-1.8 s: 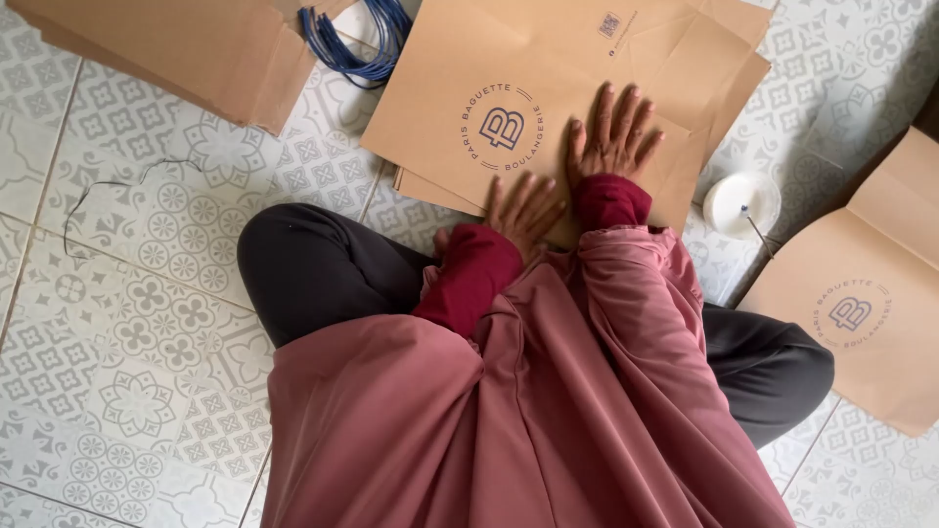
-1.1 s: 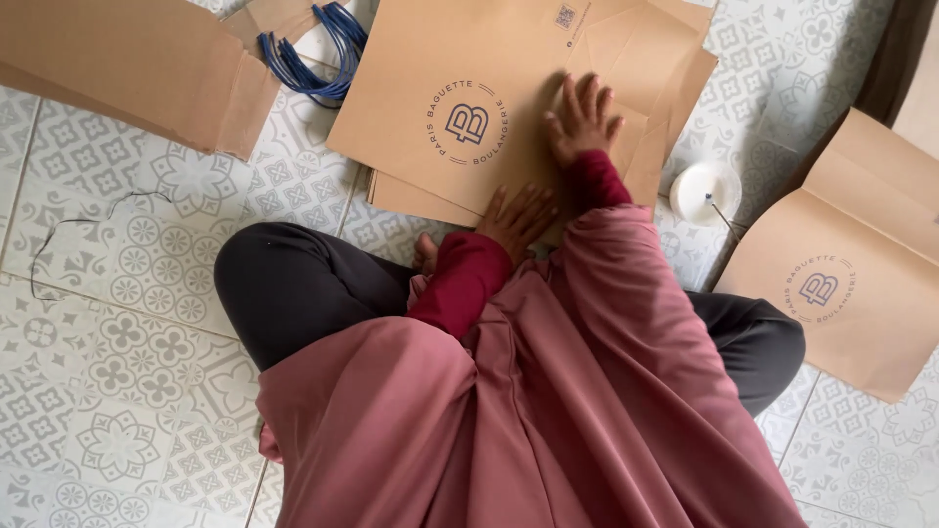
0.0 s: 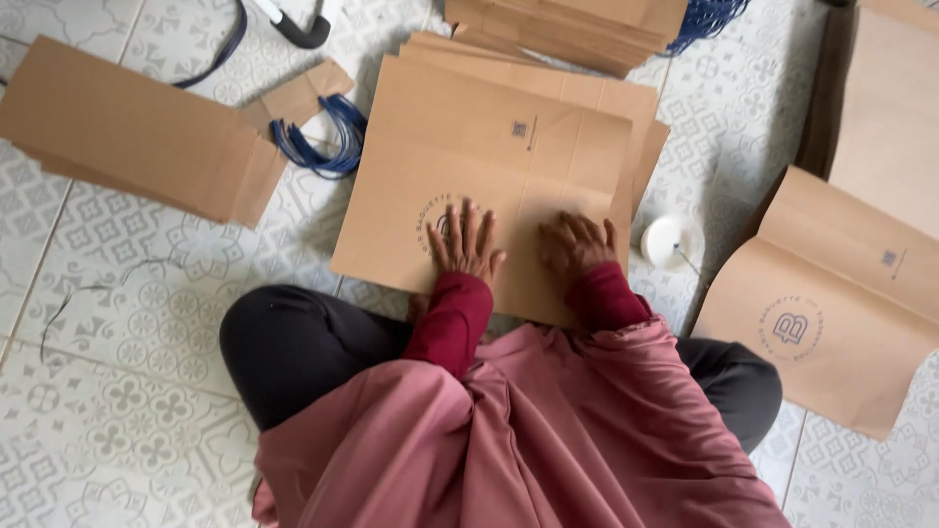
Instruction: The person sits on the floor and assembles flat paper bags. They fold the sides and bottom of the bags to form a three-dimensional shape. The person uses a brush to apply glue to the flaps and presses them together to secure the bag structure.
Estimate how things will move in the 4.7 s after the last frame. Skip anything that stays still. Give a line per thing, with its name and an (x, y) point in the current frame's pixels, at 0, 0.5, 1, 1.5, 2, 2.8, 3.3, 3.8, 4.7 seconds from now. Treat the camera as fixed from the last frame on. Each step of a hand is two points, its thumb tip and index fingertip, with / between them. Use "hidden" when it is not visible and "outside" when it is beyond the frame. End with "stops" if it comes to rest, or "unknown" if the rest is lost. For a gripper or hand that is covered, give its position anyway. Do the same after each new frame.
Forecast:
brown Paris Baguette paper bag: (491, 186) (483, 191) (492, 184) (482, 193) (486, 196) (510, 131) (520, 136) (530, 142) (525, 146)
left hand: (501, 252)/(492, 215) (544, 168)/(532, 134) (497, 115)/(491, 80) (438, 109)/(417, 78) (459, 198)/(428, 165) (487, 186)/(473, 148) (442, 210)/(412, 182) (420, 217)/(379, 194) (413, 218)/(373, 208)
right hand: (542, 262)/(546, 225) (540, 134)/(546, 99) (543, 134)/(564, 101) (510, 170)/(533, 134) (546, 135)/(554, 113) (508, 181)/(515, 146) (494, 224)/(502, 190) (430, 227)/(443, 192) (602, 270)/(624, 241)

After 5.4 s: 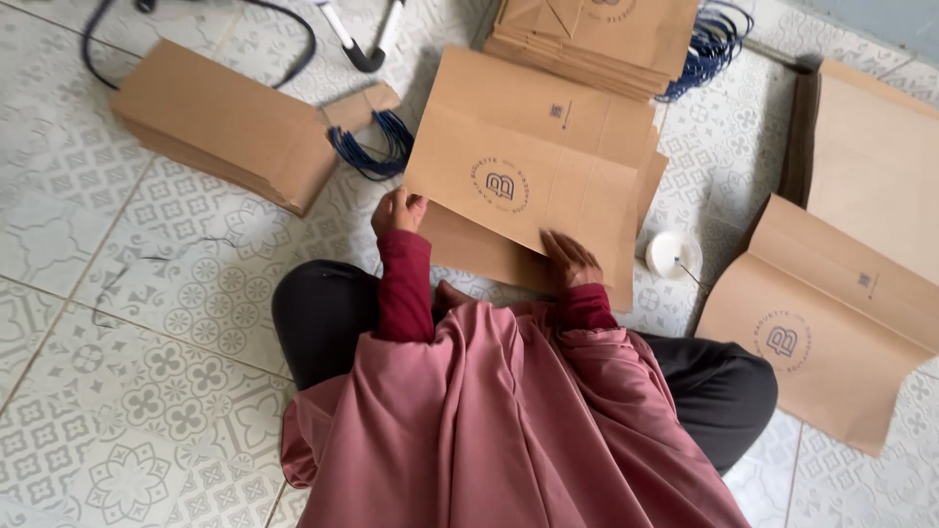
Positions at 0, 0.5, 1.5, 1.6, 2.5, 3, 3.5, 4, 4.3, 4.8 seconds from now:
brown Paris Baguette paper bag: (528, 158) (500, 173) (539, 179) (541, 185) (523, 176) (530, 160) (528, 145) (518, 124) (535, 104) (545, 163)
left hand: (405, 186)/(406, 187) (470, 204)/(456, 214) (473, 189)/(457, 191) (489, 203)/(477, 201) (414, 195)/(421, 147) (461, 174)/(447, 168) (441, 164)/(437, 169) (433, 169)/(422, 168) (471, 158)/(464, 148) (521, 205)/(510, 207)
right hand: (551, 252)/(544, 231) (574, 236)/(590, 198) (628, 237)/(653, 223) (605, 241)/(641, 229) (627, 241)/(655, 193) (631, 200)/(657, 167) (633, 187)/(657, 159) (645, 169)/(666, 156) (703, 101)/(762, 26) (531, 227)/(514, 205)

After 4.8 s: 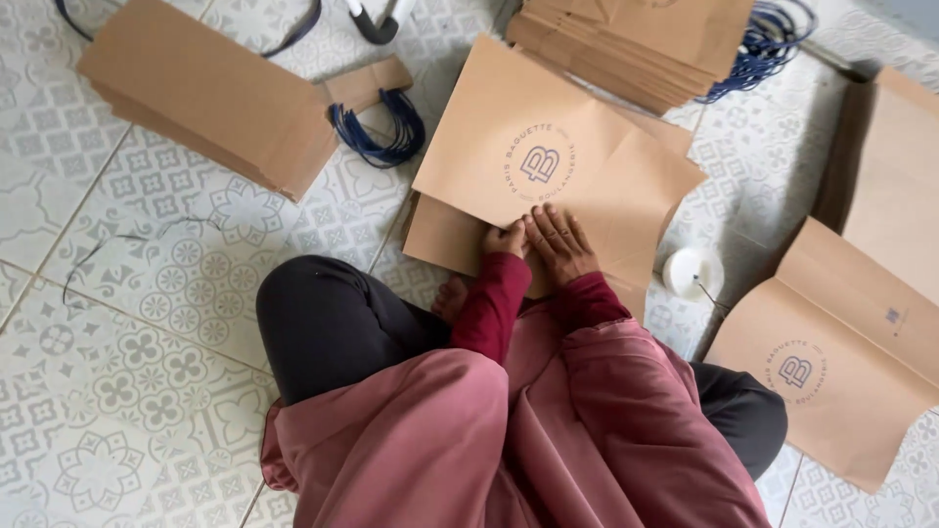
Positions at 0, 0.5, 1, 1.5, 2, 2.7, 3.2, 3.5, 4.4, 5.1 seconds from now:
left hand: (530, 215)/(518, 213) (442, 174)/(419, 162) (435, 179)/(423, 163) (433, 183)/(424, 165) (430, 184)/(422, 166) (425, 186)/(422, 168) (424, 184)/(421, 170) (423, 186)/(423, 173) (486, 185)/(464, 160) (497, 200)/(483, 162)
right hand: (538, 243)/(523, 220) (536, 236)/(523, 219) (518, 220)/(500, 207) (494, 211)/(485, 196) (495, 208)/(490, 205) (483, 208)/(483, 213) (491, 201)/(470, 179) (496, 212)/(472, 181) (493, 214)/(480, 184) (556, 246)/(550, 237)

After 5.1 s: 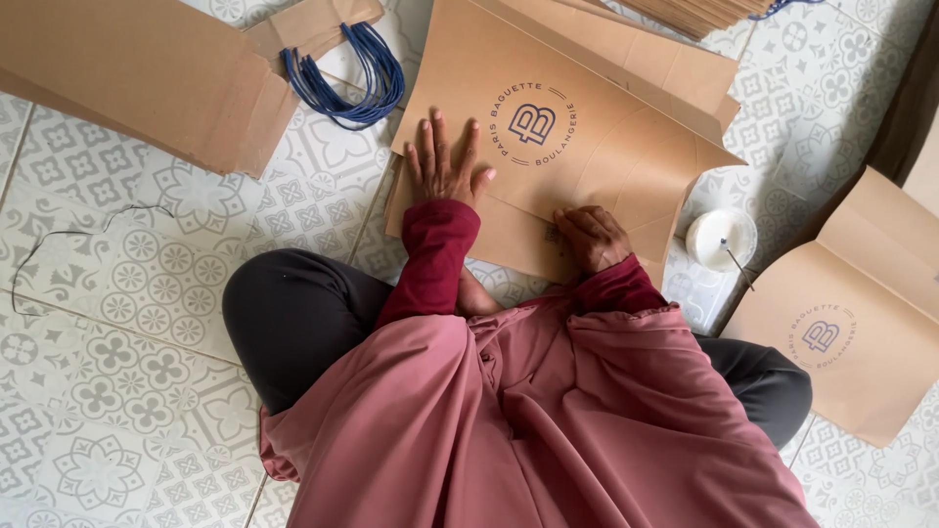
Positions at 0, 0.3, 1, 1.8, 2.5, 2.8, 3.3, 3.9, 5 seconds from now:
brown Paris Baguette paper bag: (558, 132) (558, 134) (556, 134) (559, 134) (549, 134) (554, 134) (560, 141) (552, 193) (544, 186)
left hand: (492, 169)/(473, 123) (490, 173)/(472, 125) (504, 186)/(483, 134) (524, 205)/(487, 127) (553, 220)/(530, 154) (556, 220)/(532, 155) (555, 220)/(535, 159) (522, 251)/(513, 209) (545, 215)/(508, 152)
right hand: (561, 226)/(555, 215) (557, 226)/(552, 218) (487, 188)/(497, 147) (598, 240)/(588, 229) (548, 223)/(573, 188) (595, 244)/(622, 214) (587, 273)/(591, 244) (535, 259)/(535, 224) (548, 112)/(549, 99)

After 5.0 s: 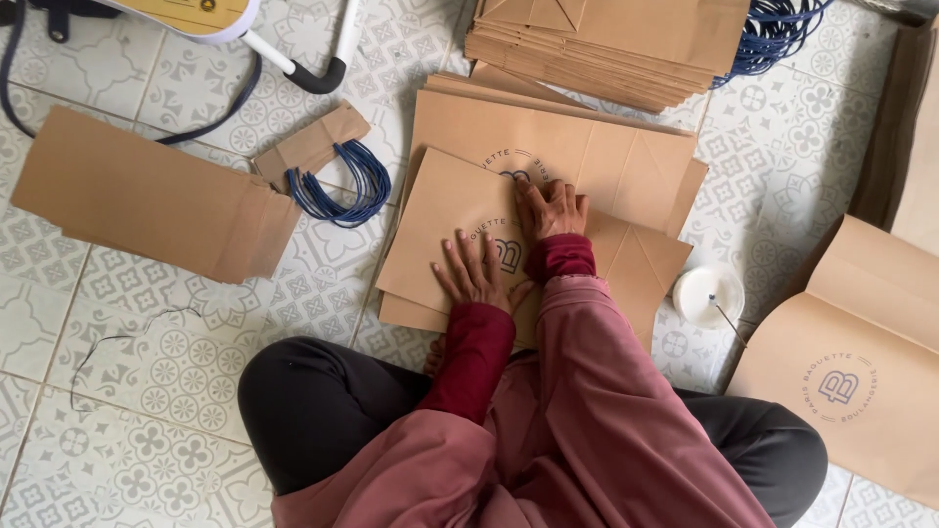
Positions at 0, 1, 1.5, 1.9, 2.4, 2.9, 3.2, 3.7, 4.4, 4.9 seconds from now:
brown Paris Baguette paper bag: (525, 261) (522, 260) (529, 261) (525, 259) (528, 264) (529, 263) (528, 261) (530, 266) (541, 272) (541, 283)
left hand: (531, 287)/(488, 235) (499, 210)/(452, 174) (503, 211)/(455, 175) (504, 210)/(456, 172) (489, 209)/(466, 174) (491, 207)/(462, 172) (489, 204)/(463, 171) (534, 244)/(524, 206) (447, 264)/(414, 230) (437, 289)/(406, 260)
right hand: (522, 195)/(522, 184) (521, 201)/(519, 184) (568, 231)/(579, 194) (593, 236)/(635, 211) (503, 225)/(506, 189) (581, 253)/(652, 232) (540, 306)/(549, 266) (531, 329)/(539, 289) (536, 336)/(543, 295) (536, 372)/(542, 307)

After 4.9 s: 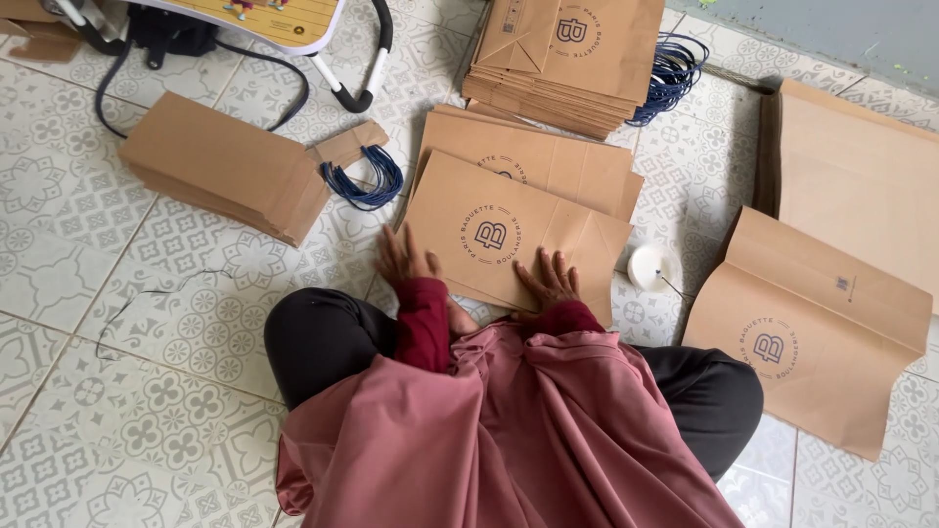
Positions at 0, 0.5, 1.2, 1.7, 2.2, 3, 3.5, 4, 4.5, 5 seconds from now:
brown Paris Baguette paper bag: (514, 242) (505, 239) (591, 180) (644, 155) (667, 181) (644, 200) (629, 187) (633, 181) (657, 174) (648, 156)
left hand: (429, 254)/(405, 222) (481, 274)/(471, 275) (490, 220)/(543, 229) (652, 291)/(686, 128) (631, 279)/(661, 181) (578, 278)/(578, 242) (559, 232)/(622, 179) (572, 274)/(594, 234) (585, 259)/(582, 251) (588, 239)/(576, 246)
right hand: (512, 319)/(515, 263) (511, 292)/(504, 269) (695, 198)/(675, 202) (640, 168)/(642, 147) (648, 260)/(730, 100) (668, 300)/(643, 277) (684, 258)/(664, 211) (637, 308)/(643, 242) (651, 292)/(642, 263) (593, 252)/(594, 244)

